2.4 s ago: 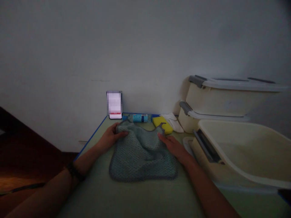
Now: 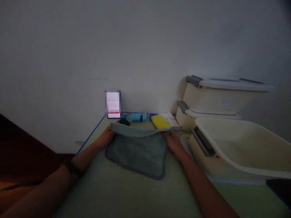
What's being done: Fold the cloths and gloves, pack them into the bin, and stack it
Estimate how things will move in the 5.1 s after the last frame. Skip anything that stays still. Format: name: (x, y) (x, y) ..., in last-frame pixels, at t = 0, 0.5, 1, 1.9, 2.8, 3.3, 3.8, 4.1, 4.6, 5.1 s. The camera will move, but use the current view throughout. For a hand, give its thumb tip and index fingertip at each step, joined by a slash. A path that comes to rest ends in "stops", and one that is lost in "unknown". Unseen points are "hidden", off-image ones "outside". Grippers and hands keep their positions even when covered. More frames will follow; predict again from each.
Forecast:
grey-green mesh cloth: (138, 150) (138, 151) (137, 143) (140, 159) (147, 164) (143, 153) (145, 156) (140, 153) (140, 147) (143, 151)
left hand: (123, 127)/(122, 129) (122, 124)/(125, 127) (123, 125)/(122, 121) (128, 135)/(130, 122) (130, 145)/(133, 136) (125, 128)/(126, 124) (126, 138)/(128, 135) (124, 127)/(124, 122) (124, 129)/(126, 126) (125, 126)/(124, 124)
right hand: (161, 132)/(158, 132) (160, 132)/(160, 128) (163, 131)/(165, 124) (152, 143)/(147, 139) (158, 130)/(156, 133) (159, 131)/(156, 128) (159, 132)/(157, 130) (157, 139)/(155, 133) (164, 136)/(159, 132) (163, 130)/(164, 129)

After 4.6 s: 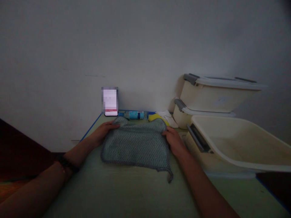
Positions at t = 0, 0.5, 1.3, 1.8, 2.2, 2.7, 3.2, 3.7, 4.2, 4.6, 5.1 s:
grey-green mesh cloth: (137, 144) (140, 148) (141, 149) (139, 161) (139, 161) (139, 165) (139, 165) (139, 165) (139, 165) (134, 159) (132, 162)
small yellow sponge with green scouring side: (119, 120) (119, 120) (119, 120) (119, 120) (119, 120) (115, 124) (111, 122) stops
left hand: (121, 126)/(124, 123) (122, 124)/(121, 121) (135, 166)/(139, 141) (138, 147)/(139, 134) (139, 149)/(138, 133) (116, 124)/(117, 119) (129, 141)/(133, 131) (133, 158)/(134, 138) (120, 136)/(120, 128) (117, 129)/(115, 126) (117, 138)/(116, 134)
right hand: (161, 134)/(156, 130) (161, 128)/(161, 127) (146, 149)/(150, 134) (144, 141)/(147, 130) unknown

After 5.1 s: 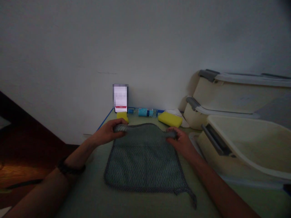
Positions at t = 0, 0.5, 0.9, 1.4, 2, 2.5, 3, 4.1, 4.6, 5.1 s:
grey-green mesh cloth: (145, 159) (149, 146) (148, 148) (148, 149) (148, 140) stops
left hand: (128, 134)/(127, 130) (129, 136)/(132, 134) (125, 147)/(126, 144) (128, 141)/(126, 139) (129, 144)/(129, 143) (127, 148)/(128, 146) (128, 149)/(129, 149) (124, 129)/(118, 132) (125, 130)/(121, 132) (124, 128)/(121, 129)
right hand: (168, 140)/(165, 135) (174, 139)/(165, 132) (179, 145)/(168, 142) (175, 150)/(169, 150) (173, 144)/(168, 143) (173, 150)/(169, 150) (175, 149)/(172, 149) (168, 146)/(170, 148) stops

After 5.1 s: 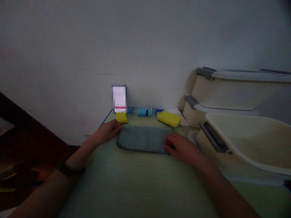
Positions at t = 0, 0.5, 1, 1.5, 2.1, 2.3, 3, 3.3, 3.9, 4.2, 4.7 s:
grey-green mesh cloth: (146, 139) (143, 138) (143, 138) (145, 142) (145, 142) (145, 142) (145, 142) (145, 142) (145, 142) (145, 142) (144, 151)
left hand: (123, 128)/(120, 129) (122, 126)/(120, 123) (121, 126)/(121, 119) (141, 139)/(144, 129) (144, 138)/(146, 130) (142, 142)/(142, 130) (140, 144)/(140, 131) (140, 146)/(141, 132) (139, 143)/(140, 131) (138, 143)/(134, 131) (147, 138)/(142, 136)
right hand: (166, 146)/(167, 148) (161, 142)/(160, 132) (159, 146)/(160, 134) (149, 141)/(154, 129) (151, 137)/(152, 128) (151, 139)/(153, 128) (151, 145)/(154, 131) (151, 148)/(153, 134) (152, 146)/(153, 134) (153, 145)/(157, 132) (160, 144)/(161, 145)

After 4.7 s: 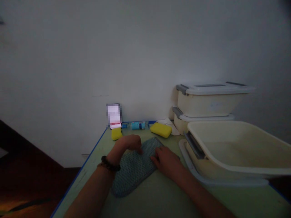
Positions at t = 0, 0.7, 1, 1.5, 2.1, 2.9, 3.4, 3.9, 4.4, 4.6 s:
grey-green mesh cloth: (138, 165) (140, 166) (139, 167) (143, 170) (143, 174) (144, 172) (143, 171) (140, 163) (141, 159) (139, 159)
left hand: (141, 151)/(137, 150) (144, 146)/(139, 145) (138, 144)/(139, 144) (136, 158)/(141, 145) (137, 154)/(138, 139) (132, 161)/(132, 157) (133, 162)/(135, 156) (132, 147)/(133, 146) (132, 145)/(129, 135) (133, 152)/(134, 145)
right hand: (154, 156)/(156, 157) (161, 149)/(156, 147) (153, 147)/(151, 144) (149, 158)/(148, 144) (148, 148)/(148, 139) (152, 150)/(156, 139) (150, 165)/(151, 153) (150, 151)/(150, 150) (152, 145)/(153, 140) (144, 163)/(144, 156)

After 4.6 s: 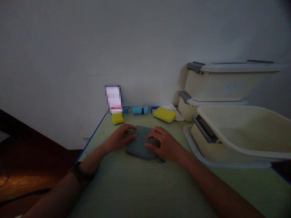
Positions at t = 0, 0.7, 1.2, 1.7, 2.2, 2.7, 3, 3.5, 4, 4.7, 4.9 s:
grey-green mesh cloth: (143, 143) (148, 134) (147, 135) (152, 137) (147, 145) (146, 147) (141, 151) (134, 154) (145, 147) stops
left hand: (135, 137)/(136, 130) (135, 136)/(134, 136) (137, 143)/(137, 143) (138, 150)/(144, 136) (141, 156)/(149, 145) (144, 157)/(151, 143) (134, 138)/(136, 135) (131, 138)/(134, 131) (132, 141)/(138, 134) (133, 140)/(136, 140) (133, 137)/(134, 136)
right hand: (147, 147)/(148, 140) (152, 134)/(151, 135) (151, 138)/(151, 137) (171, 118)/(168, 115) (165, 123)/(164, 119) (160, 125)/(157, 122) (157, 127)/(154, 122) (146, 151)/(133, 143) (155, 141)/(145, 138) (159, 150)/(147, 133) (159, 147)/(151, 126)

